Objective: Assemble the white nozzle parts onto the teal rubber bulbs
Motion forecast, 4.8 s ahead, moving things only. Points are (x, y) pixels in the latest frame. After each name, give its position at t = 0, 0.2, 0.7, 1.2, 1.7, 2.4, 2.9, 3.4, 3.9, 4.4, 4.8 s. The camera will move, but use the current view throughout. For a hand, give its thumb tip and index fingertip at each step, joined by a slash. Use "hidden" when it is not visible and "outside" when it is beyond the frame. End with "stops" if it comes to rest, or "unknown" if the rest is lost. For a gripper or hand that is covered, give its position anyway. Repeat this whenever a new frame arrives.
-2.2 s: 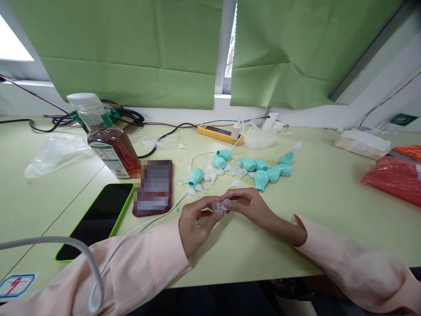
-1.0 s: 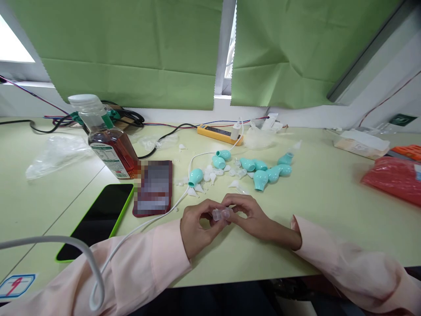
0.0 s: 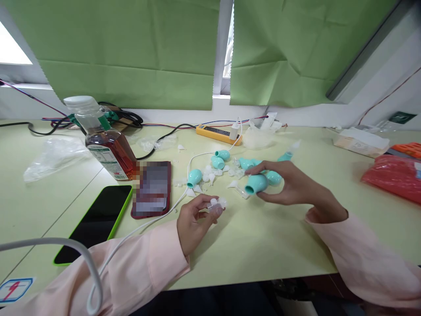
teal rubber bulb: (257, 183) (245, 199) (241, 198) (239, 200) (239, 203) (240, 208) (242, 210) (238, 201) (238, 209) (214, 217) (208, 225)
teal rubber bulb: (273, 177) (278, 179) (291, 183) stops
clear plastic connector: (218, 204) (218, 205) (217, 205) (216, 205) (217, 209) (223, 214) (223, 215) (217, 206) (219, 210) (206, 196) (213, 208)
left hand: (223, 208)/(219, 202) (223, 209)/(221, 203) (223, 210)/(222, 204) (222, 212)/(222, 202) (222, 216)/(224, 205) (222, 221)/(229, 210) (224, 218)/(229, 210) (225, 212)/(224, 204) (223, 217)/(227, 209) (216, 197)/(216, 198) (215, 202)/(214, 201)
right hand: (261, 192)/(249, 178) (249, 210)/(239, 191) (244, 213)/(234, 188) (241, 216)/(232, 192) (241, 217)/(229, 194) (238, 208)/(231, 208) (236, 197)/(234, 211) (234, 207)/(227, 195) (232, 197)/(237, 218) (239, 184)/(236, 177) (233, 190)/(229, 185)

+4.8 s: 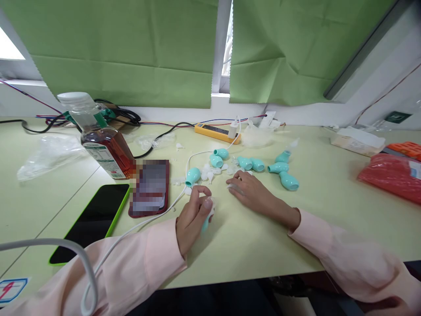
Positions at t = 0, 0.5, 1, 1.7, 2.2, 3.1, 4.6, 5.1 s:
teal rubber bulb: (206, 224) (205, 213) (204, 221) (201, 223) (205, 224) (267, 150) (266, 158) (266, 158)
clear plastic connector: (210, 206) (217, 206) (217, 211) (215, 212) (217, 216) (276, 144) (272, 149) (272, 149)
white nozzle tip: (231, 184) (230, 194) (228, 205) (225, 205) (225, 209) (283, 140) (275, 143) (275, 143)
clear plastic connector: hidden hidden hidden hidden (239, 172) (239, 172) (233, 176) (229, 178)
left hand: (213, 201)/(212, 200) (223, 213)/(216, 202) (222, 218)/(226, 206) (219, 219)/(224, 205) (219, 219)/(225, 208) (217, 212)/(224, 197) (215, 216)/(222, 212) (201, 198)/(209, 195)
right hand: (231, 189)/(227, 184) (234, 196)/(233, 193) (233, 209)/(229, 207) (230, 205)/(227, 205) (229, 214)/(227, 210) (282, 139)/(279, 136) (234, 178)/(231, 175) (232, 180)/(224, 176)

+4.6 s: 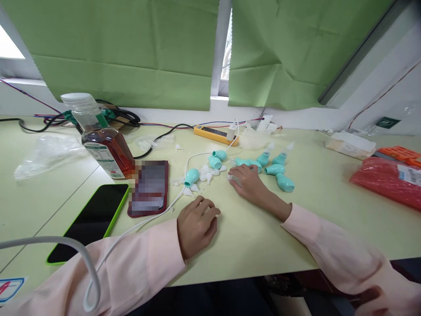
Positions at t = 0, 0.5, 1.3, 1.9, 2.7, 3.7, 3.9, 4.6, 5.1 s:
teal rubber bulb: (241, 162) (241, 162) (241, 162) (241, 162) (241, 162) (241, 162) (241, 162) (243, 166) (234, 188)
clear plastic connector: (231, 177) (228, 178) (221, 201) (221, 203) (220, 206) (217, 209) (214, 206) (213, 208) (208, 200)
left hand: (214, 216)/(220, 212) (200, 198)/(208, 195) (214, 204)/(214, 203) (214, 206)/(219, 201) (221, 216)/(224, 201) (219, 214)/(224, 200) (215, 211)/(220, 196) (218, 213)/(216, 206) (215, 203)/(210, 195)
right hand: (232, 179)/(229, 176) (231, 181)/(223, 177) (223, 197)/(216, 188) (221, 198)/(215, 197) (222, 199)/(216, 202) (221, 204)/(217, 205) (223, 199)/(215, 195) (242, 168)/(239, 163) (243, 188)/(234, 179)

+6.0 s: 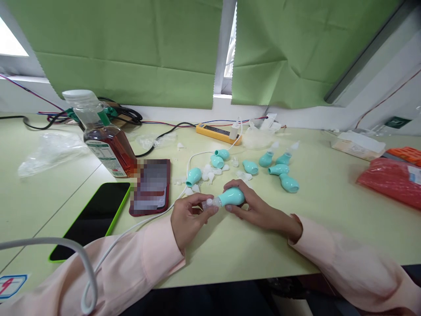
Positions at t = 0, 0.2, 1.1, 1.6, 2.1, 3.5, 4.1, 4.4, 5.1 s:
teal rubber bulb: (232, 197) (232, 199) (229, 200) (231, 199) (214, 212) (206, 214) (205, 212) (204, 211) (204, 215)
clear plastic connector: (212, 203) (211, 203) (210, 204) (212, 207) (204, 195) (222, 212) (220, 207) (218, 204) (219, 210)
white nozzle tip: (248, 176) (248, 176) (248, 176) (248, 176) hidden (239, 190) (229, 195) (228, 198) (229, 208)
left hand: (219, 207)/(216, 201) (219, 207)/(215, 201) (216, 209)/(216, 201) (220, 212)/(218, 204) (211, 200)/(213, 189) (227, 220)/(218, 210) (225, 212)/(218, 208) (224, 211)/(217, 207) (225, 214)/(223, 211)
right hand: (228, 207)/(224, 191) (228, 208)/(224, 193) (228, 224)/(221, 195) (228, 220)/(222, 194) (241, 178)/(239, 169) (240, 190)/(231, 189) (232, 201)/(225, 189) (232, 200)/(230, 195) (235, 211)/(223, 202)

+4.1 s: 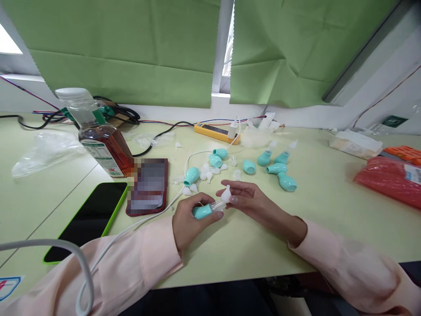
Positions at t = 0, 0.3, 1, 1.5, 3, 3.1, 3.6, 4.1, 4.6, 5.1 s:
teal rubber bulb: (203, 212) (201, 211) (201, 215) (200, 219) (205, 217) (217, 209) (249, 151) stops
clear plastic connector: (218, 206) (215, 204) (216, 210) (215, 212) (222, 210) (233, 197) (258, 149) hidden hidden hidden
white nozzle tip: (226, 195) (224, 197) (226, 207) (225, 209) (230, 203) (240, 190) hidden hidden hidden hidden
left hand: (223, 212)/(216, 208) (221, 210)/(215, 206) (223, 214)/(221, 210) (220, 215)/(221, 208) (223, 219)/(221, 197) (218, 215)/(216, 188) (212, 212)/(219, 201) (212, 216)/(222, 207) (214, 216)/(222, 211) (213, 216)/(222, 213)
right hand: (230, 200)/(223, 188) (229, 199)/(227, 194) (233, 211)/(221, 201) (229, 213)/(219, 203) (231, 202)/(228, 199) (242, 183)/(239, 186) (263, 147)/(262, 143) (260, 147)/(259, 145) (259, 147)/(264, 137) (255, 152)/(268, 130)

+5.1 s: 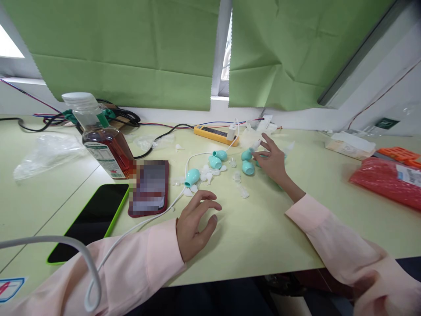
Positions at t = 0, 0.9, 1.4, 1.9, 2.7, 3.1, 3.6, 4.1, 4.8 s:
clear plastic connector: (243, 191) (243, 191) hidden hidden hidden hidden (231, 182) (226, 190) (225, 205)
small white valve: hidden hidden hidden hidden (188, 193) (188, 193) (187, 190) (181, 195) (216, 207)
left hand: (214, 216)/(222, 213) (213, 215)/(222, 213) (215, 217)/(224, 215) (215, 218)/(224, 217) (214, 220)/(220, 222) (220, 237)/(223, 234) (192, 206)/(195, 206) (162, 212)/(167, 222) (218, 209)/(220, 204)
right hand: (254, 154)/(266, 132) (251, 156)/(259, 137) (221, 187)/(220, 162) (224, 183)/(221, 175) (231, 184)/(227, 182) (231, 191)/(226, 180) (234, 186)/(227, 187) (229, 198)/(223, 183) (218, 218)/(217, 205)

